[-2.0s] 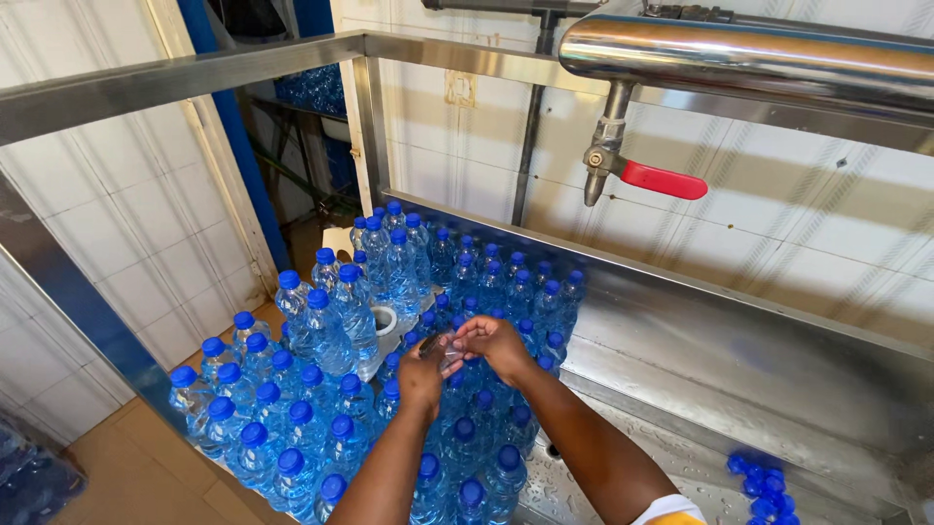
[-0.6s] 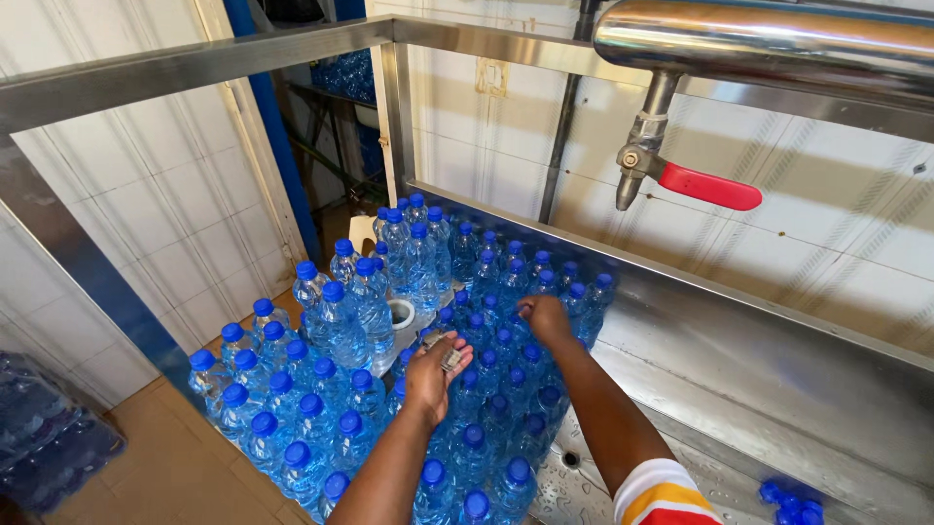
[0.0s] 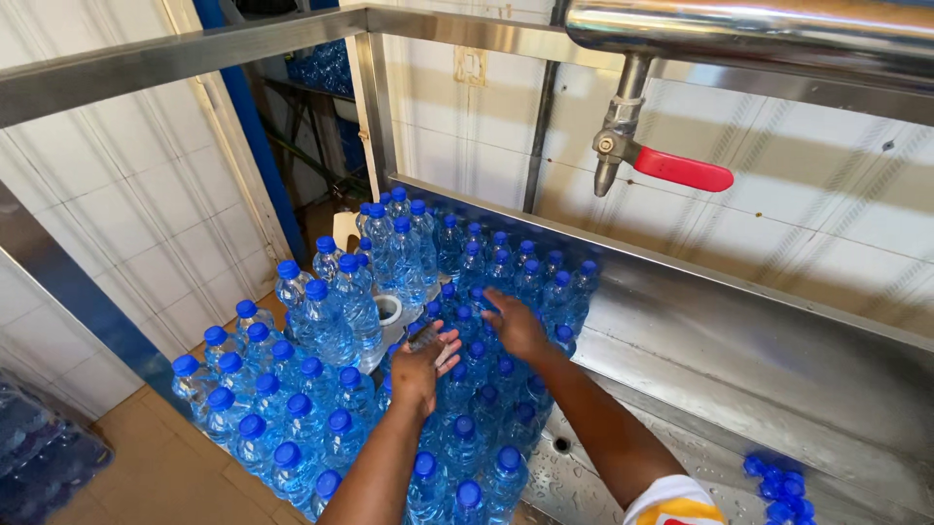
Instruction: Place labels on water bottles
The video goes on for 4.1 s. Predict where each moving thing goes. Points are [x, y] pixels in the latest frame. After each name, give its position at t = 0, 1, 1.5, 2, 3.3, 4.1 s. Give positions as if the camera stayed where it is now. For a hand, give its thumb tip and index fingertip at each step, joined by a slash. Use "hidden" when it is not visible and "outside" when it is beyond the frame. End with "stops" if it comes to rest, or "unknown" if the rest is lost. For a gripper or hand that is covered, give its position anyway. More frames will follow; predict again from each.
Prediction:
stack of clear plastic seal labels: [425, 337] [435, 346] [435, 347] [428, 349] [379, 318] [458, 432]
single clear plastic seal label: hidden [460, 335] [535, 298] [532, 311] hidden hidden
left hand: [445, 338]/[441, 323] [454, 341]/[454, 336] [444, 339]/[445, 336] [440, 337]/[441, 334] [390, 311]/[391, 306] [474, 437]/[475, 423]
right hand: [482, 314]/[483, 290] [466, 339]/[470, 331] [544, 303]/[537, 291] [533, 313]/[530, 314] [453, 367]/[467, 334] [501, 434]/[500, 427]

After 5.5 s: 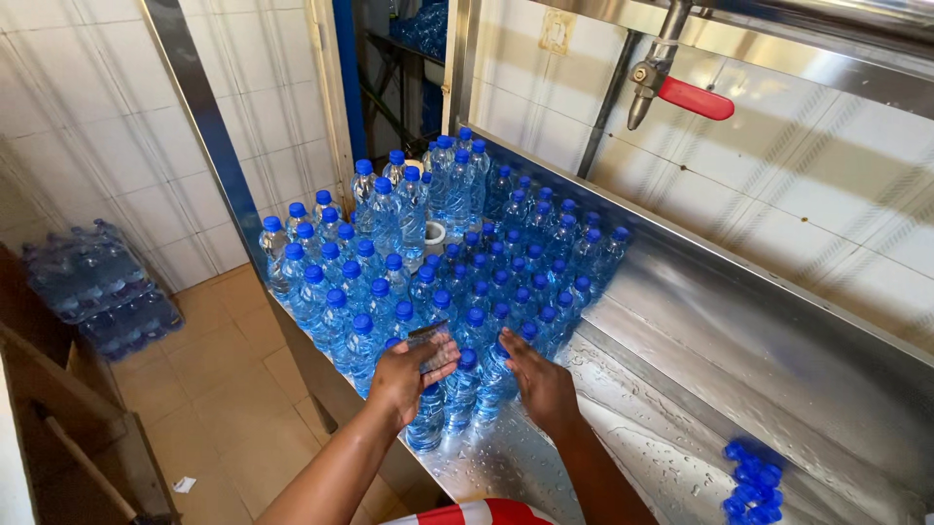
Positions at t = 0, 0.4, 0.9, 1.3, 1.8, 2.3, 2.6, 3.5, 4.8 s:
stack of clear plastic seal labels: [430, 341] [448, 359] [442, 369] [409, 356] [388, 360] [387, 360] [402, 335] [424, 328] [424, 342]
single clear plastic seal label: hidden [468, 363] [464, 372] [471, 360] [490, 310] [482, 317] [484, 302] [502, 306] hidden
left hand: [436, 343]/[445, 334] [460, 354]/[466, 346] [456, 371]/[459, 367] [428, 351]/[426, 349] [400, 351]/[404, 348] [400, 354]/[404, 347] [424, 337]/[417, 323] [444, 329]/[443, 324] [438, 335]/[440, 325]
right hand: [511, 364]/[500, 342] [476, 356]/[476, 351] [481, 372]/[474, 372] [483, 355]/[477, 352] [499, 310]/[492, 303] [489, 318]/[486, 310] [496, 297]/[491, 285] [508, 304]/[503, 294] [440, 337]/[446, 324]

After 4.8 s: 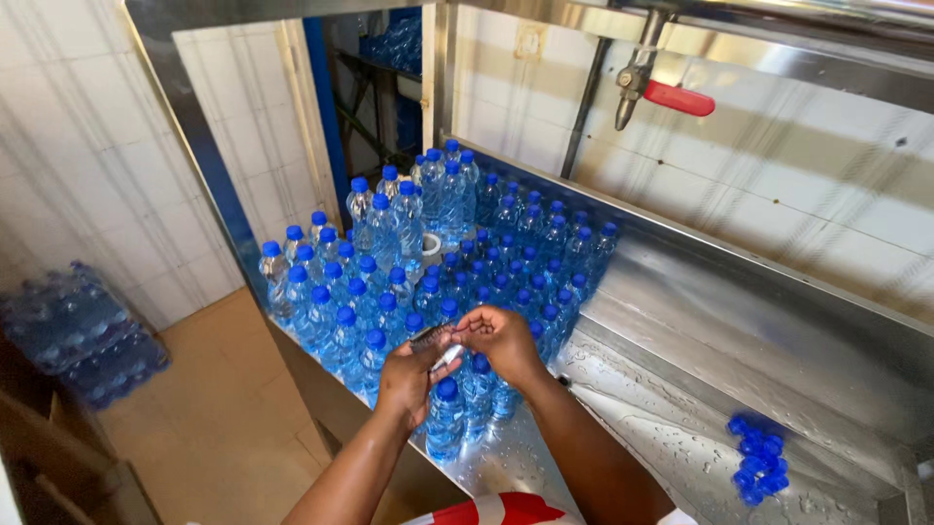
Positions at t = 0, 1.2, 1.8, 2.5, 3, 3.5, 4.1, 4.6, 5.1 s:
stack of clear plastic seal labels: [436, 346] [400, 327] [412, 331] [400, 330] [412, 354] [422, 369] [426, 351] [413, 321] [406, 328]
single clear plastic seal label: hidden hidden hidden hidden [416, 366] [411, 385] [459, 398] [481, 393] hidden
left hand: [450, 337]/[450, 327] [405, 323]/[420, 322] [421, 343]/[435, 339] [403, 328]/[423, 340] [416, 362]/[431, 366] [420, 384]/[433, 387] [425, 366]/[442, 366] [415, 315]/[433, 327] [405, 333]/[427, 339]
right hand: [453, 339]/[457, 325] [448, 352]/[455, 323] [427, 341]/[423, 339] [452, 363]/[463, 363] [406, 365]/[416, 366] [396, 373]/[398, 375] [457, 406]/[468, 397] [478, 399]/[493, 383] [408, 333]/[410, 338]

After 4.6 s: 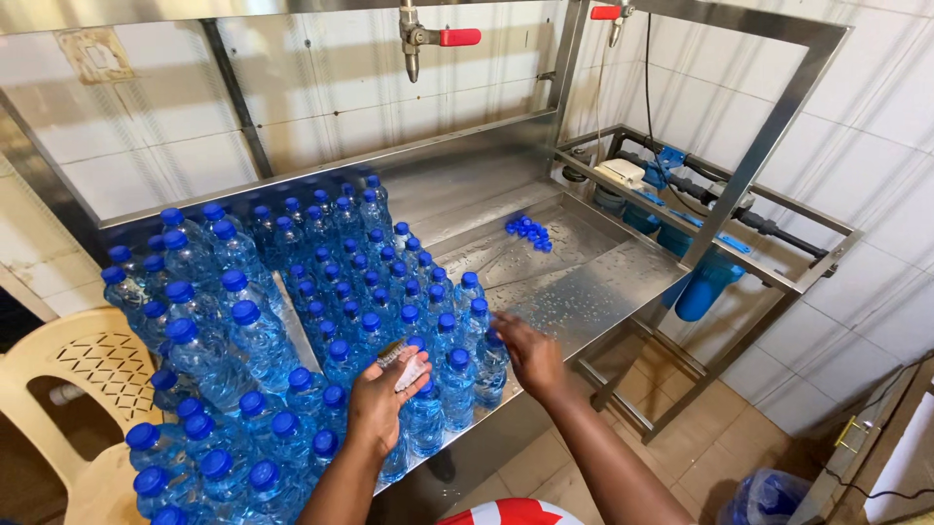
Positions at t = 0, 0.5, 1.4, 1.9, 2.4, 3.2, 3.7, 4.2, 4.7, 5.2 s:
stack of clear plastic seal labels: [401, 363] [418, 365] [360, 378] [369, 389] [368, 387] [334, 369] [332, 371] [340, 376] [300, 379] [299, 373]
left hand: [406, 353]/[415, 348] [434, 361]/[438, 351] [370, 365]/[372, 359] [386, 389]/[391, 379] [383, 388]/[388, 377] [352, 370]/[354, 356] [338, 365]/[348, 355] [360, 380]/[363, 367] [303, 369]/[314, 362] [304, 368]/[311, 358]
right hand: [500, 336]/[491, 320] [436, 358]/[442, 358] [425, 370]/[420, 361] [392, 386]/[393, 380] [391, 392]/[392, 389] [400, 367]/[394, 362] [378, 397]/[370, 366] [364, 365]/[364, 362] [358, 349]/[353, 339] [328, 378]/[331, 338]

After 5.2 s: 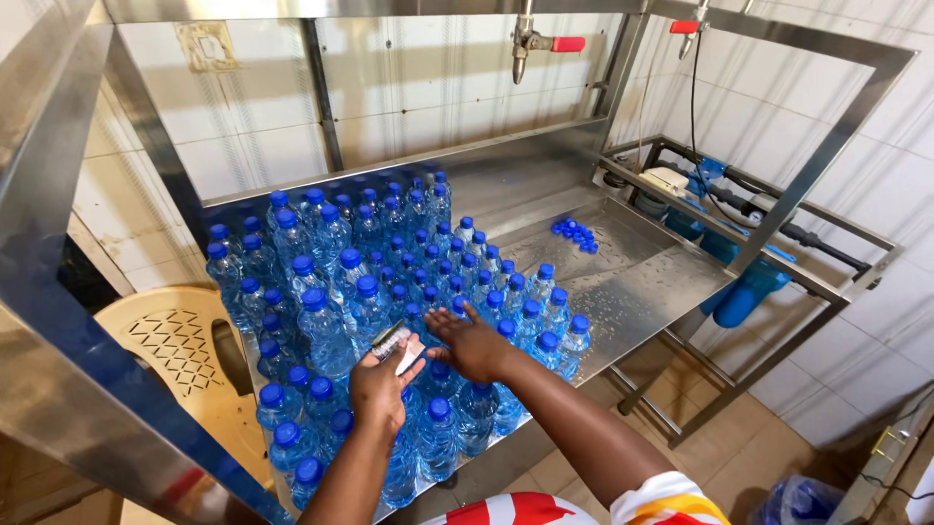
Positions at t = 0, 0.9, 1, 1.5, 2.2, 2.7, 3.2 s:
stack of clear plastic seal labels: [397, 347] [412, 343] [410, 344] [414, 339] [420, 328] [432, 334] [429, 333]
single clear plastic seal label: hidden [431, 338] [425, 341] [463, 299] hidden hidden hidden
left hand: [404, 342]/[405, 334] [421, 345]/[417, 343] [421, 342]/[420, 339] [420, 333]/[417, 324] [426, 325]/[424, 318] [445, 328]/[441, 324] [440, 324]/[441, 319]
right hand: [427, 352]/[423, 316] [443, 335]/[438, 332] [440, 340]/[429, 341] [464, 301]/[462, 297] [456, 297]/[436, 295] [454, 318]/[455, 316] [498, 289]/[493, 285]

